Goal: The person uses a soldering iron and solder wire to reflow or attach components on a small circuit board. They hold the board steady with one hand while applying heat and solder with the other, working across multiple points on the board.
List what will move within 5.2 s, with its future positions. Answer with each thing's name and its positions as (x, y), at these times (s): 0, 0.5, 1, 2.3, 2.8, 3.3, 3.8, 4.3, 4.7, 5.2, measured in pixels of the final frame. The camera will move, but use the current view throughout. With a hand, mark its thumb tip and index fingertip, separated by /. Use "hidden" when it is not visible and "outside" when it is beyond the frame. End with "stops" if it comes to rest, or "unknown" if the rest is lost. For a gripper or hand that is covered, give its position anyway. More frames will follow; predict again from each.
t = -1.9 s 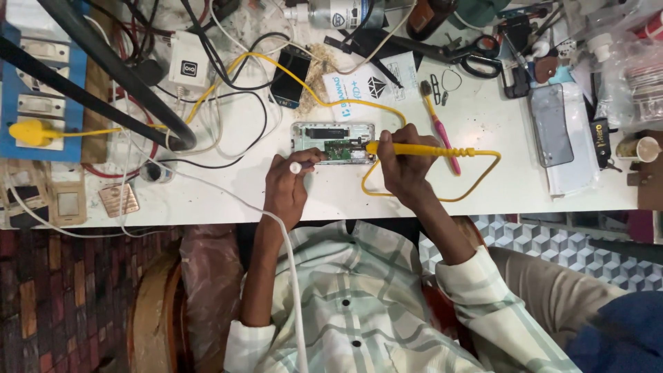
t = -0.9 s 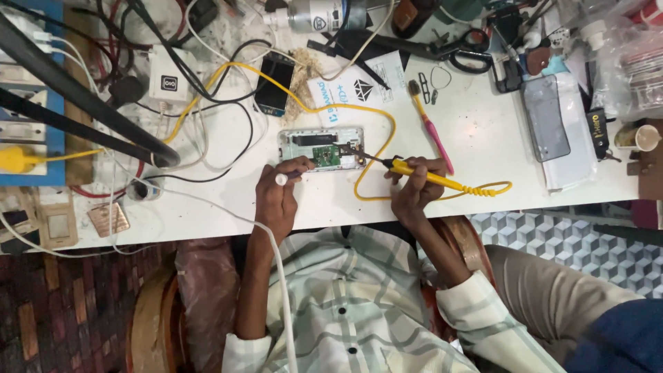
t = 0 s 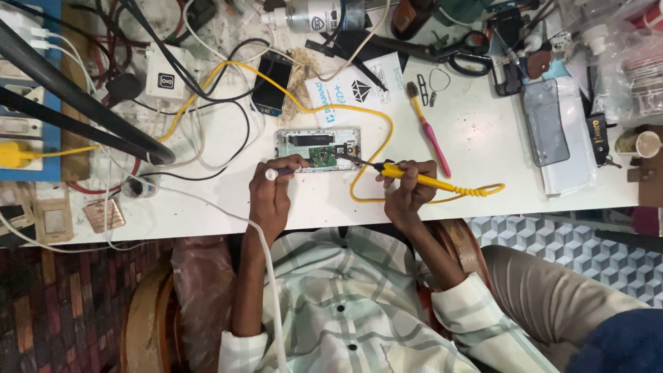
yellow soldering iron: (412, 176) (411, 173) (398, 190) (407, 176) (414, 178) (414, 176) (415, 176) (413, 171) stops
right hand: (412, 169)/(409, 169) (410, 167)/(406, 168) (378, 170)/(382, 178) (402, 168)/(405, 171) (406, 168)/(408, 171) (411, 167)/(411, 169) (414, 165)/(412, 167) (408, 161)/(406, 163) (411, 161)/(408, 163) (412, 160)/(412, 165)

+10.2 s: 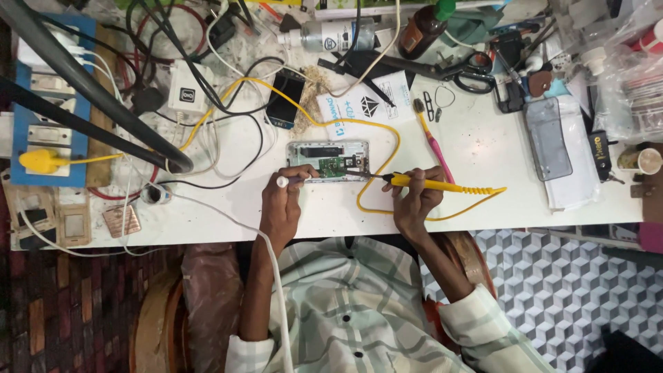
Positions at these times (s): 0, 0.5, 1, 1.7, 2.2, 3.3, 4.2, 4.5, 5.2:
yellow soldering iron: (420, 182) (422, 183) (429, 184) (432, 187) (433, 187) (430, 189) (431, 188) (429, 191) (433, 186)
small screwdriver with white cap: (289, 181) (293, 184) (303, 189) (305, 185) (304, 183) (303, 182) stops
left hand: (293, 179)/(305, 174) (299, 182)/(308, 176) (305, 191)/(318, 179) (309, 182)/(315, 181) (308, 184)/(318, 179) (302, 184)/(318, 175) stops
right hand: (419, 171)/(415, 177) (421, 170)/(420, 177) (427, 172)/(424, 181) (437, 174)/(432, 179) (436, 175)/(430, 181) (431, 175)/(427, 180) (430, 176)/(430, 181) (430, 181)/(431, 182) (435, 178)/(431, 180)

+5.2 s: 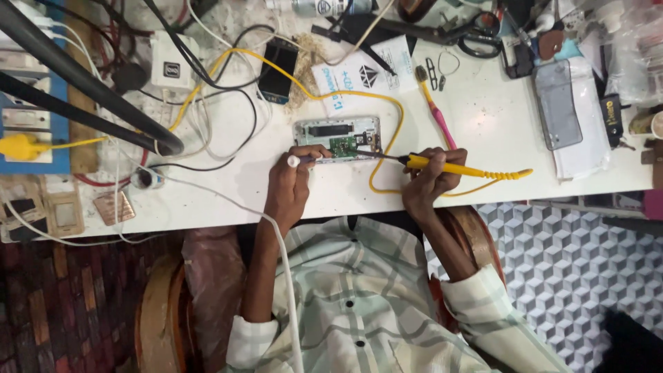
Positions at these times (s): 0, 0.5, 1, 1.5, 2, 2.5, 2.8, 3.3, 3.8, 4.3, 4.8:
yellow soldering iron: (437, 166) (430, 169) (422, 168) (444, 173) (439, 167) stops
right hand: (440, 157)/(435, 159) (418, 150)/(423, 162) (401, 146)/(411, 160) (450, 163)/(445, 163) (447, 159)/(440, 158) (439, 157)/(435, 159) (438, 157)/(434, 159) (437, 159)/(434, 161) (446, 157)/(439, 157) stops

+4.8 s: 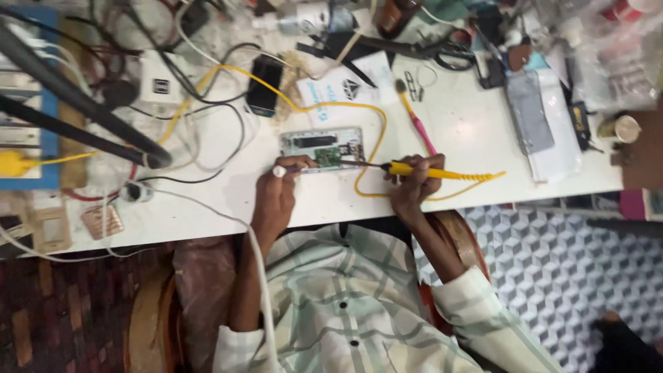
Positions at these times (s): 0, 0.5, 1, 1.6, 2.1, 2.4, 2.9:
yellow soldering iron: (417, 171) (414, 174) (406, 175) (393, 177) (391, 184) (388, 188) (408, 171)
small screwdriver with white cap: (285, 170) (285, 175) (283, 172) (289, 161) (285, 159) (295, 158) (307, 172)
left hand: (288, 174)/(303, 169) (286, 177)/(298, 169) (287, 181)/(299, 175) (292, 168)/(299, 153) (292, 165)/(279, 136) (299, 170)/(285, 133) (306, 179)/(301, 153)
right hand: (425, 163)/(420, 164) (420, 162)/(416, 166) (399, 166)/(404, 173) (369, 164)/(362, 158) (362, 169)/(361, 168) (360, 170)/(360, 170) (405, 155)/(407, 163)

